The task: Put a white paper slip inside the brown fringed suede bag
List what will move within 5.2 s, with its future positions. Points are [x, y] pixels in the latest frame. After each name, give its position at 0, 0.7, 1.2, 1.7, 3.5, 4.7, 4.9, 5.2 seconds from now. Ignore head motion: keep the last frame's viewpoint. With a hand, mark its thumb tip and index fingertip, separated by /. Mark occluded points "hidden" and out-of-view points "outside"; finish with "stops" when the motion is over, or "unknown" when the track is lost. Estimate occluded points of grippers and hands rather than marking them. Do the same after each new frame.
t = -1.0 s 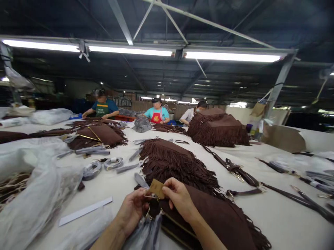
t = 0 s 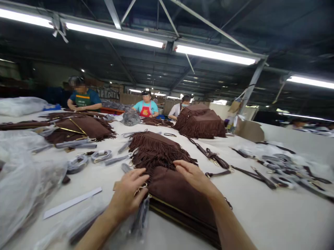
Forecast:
brown fringed suede bag: [180, 194] hidden hidden [105, 115] [84, 131] stops
brown fringed suede bag: hidden hidden hidden [184, 199] [177, 197] [161, 190] stops
long clear plastic packet: [68, 226] [68, 226] [68, 226] [68, 226] [68, 226] [68, 226] [37, 244] [63, 225]

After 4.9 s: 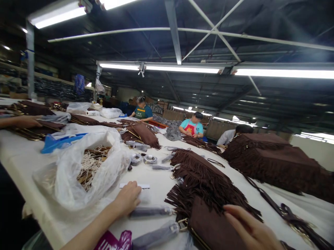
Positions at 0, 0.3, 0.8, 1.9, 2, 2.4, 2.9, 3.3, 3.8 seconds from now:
long clear plastic packet: [123, 197] [133, 194] [136, 194] [138, 194] [137, 194] [137, 195] [136, 196] [127, 191] [127, 191]
thin tag string: hidden hidden [151, 183] [157, 178] [156, 178] [162, 177] [161, 192] [199, 184] [214, 216]
left hand: [137, 199]/[139, 198] [139, 193]/[141, 196] [141, 194]/[142, 196] [140, 193]/[142, 196] [140, 193]/[142, 196] [139, 193]/[141, 195] [138, 192]/[143, 194] [137, 185]/[140, 181] [189, 215]/[190, 227]
right hand: [217, 214]/[213, 212] [163, 193]/[160, 195] [153, 181]/[152, 187] [159, 173]/[158, 177] [158, 174]/[158, 180] [166, 174]/[167, 181] [171, 182]/[175, 188] [223, 184]/[222, 189] [244, 213]/[237, 223]

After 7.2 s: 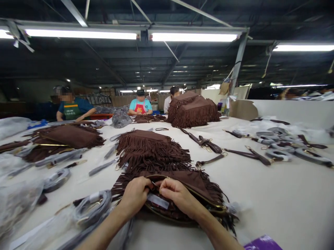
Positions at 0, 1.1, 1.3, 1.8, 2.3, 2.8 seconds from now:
brown fringed suede bag: [177, 197] [177, 193] [178, 192] [175, 192] [177, 193] [169, 190]
left hand: [146, 189]/[153, 190] [146, 193]/[152, 188] [148, 193]/[152, 189] [149, 189]/[151, 189] [149, 191]/[152, 190] [151, 195]/[151, 194]
right hand: [161, 193]/[165, 196] [156, 187]/[158, 192] [158, 186]/[161, 192] [163, 193]/[165, 198] [162, 193]/[160, 198] [155, 195]/[153, 194]

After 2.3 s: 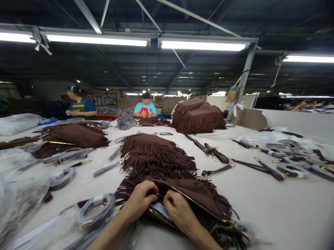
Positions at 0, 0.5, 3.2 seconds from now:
brown fringed suede bag: [183, 201] [175, 198] [182, 198]
left hand: [154, 197]/[157, 196] [156, 201]/[157, 201] [144, 190]/[147, 193]
right hand: [167, 200]/[165, 206] [161, 201]/[158, 201] [158, 207]/[162, 216]

